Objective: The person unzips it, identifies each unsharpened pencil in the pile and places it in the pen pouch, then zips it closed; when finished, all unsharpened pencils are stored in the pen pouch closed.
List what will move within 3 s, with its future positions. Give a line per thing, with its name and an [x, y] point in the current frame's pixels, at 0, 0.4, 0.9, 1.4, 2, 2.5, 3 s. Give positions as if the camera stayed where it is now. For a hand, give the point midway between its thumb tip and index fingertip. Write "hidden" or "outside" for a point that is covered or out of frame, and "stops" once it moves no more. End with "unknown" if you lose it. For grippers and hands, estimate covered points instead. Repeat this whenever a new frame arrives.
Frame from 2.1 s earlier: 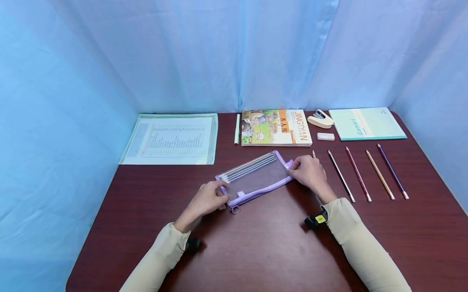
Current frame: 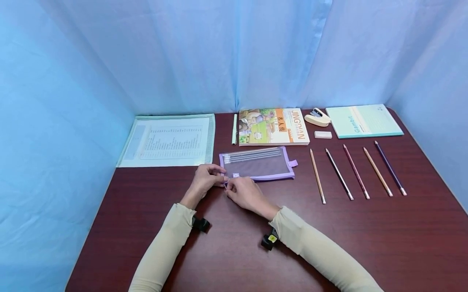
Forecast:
right hand: [232, 191] [238, 187] [244, 186] [256, 183] [271, 181] [286, 180] [307, 179]

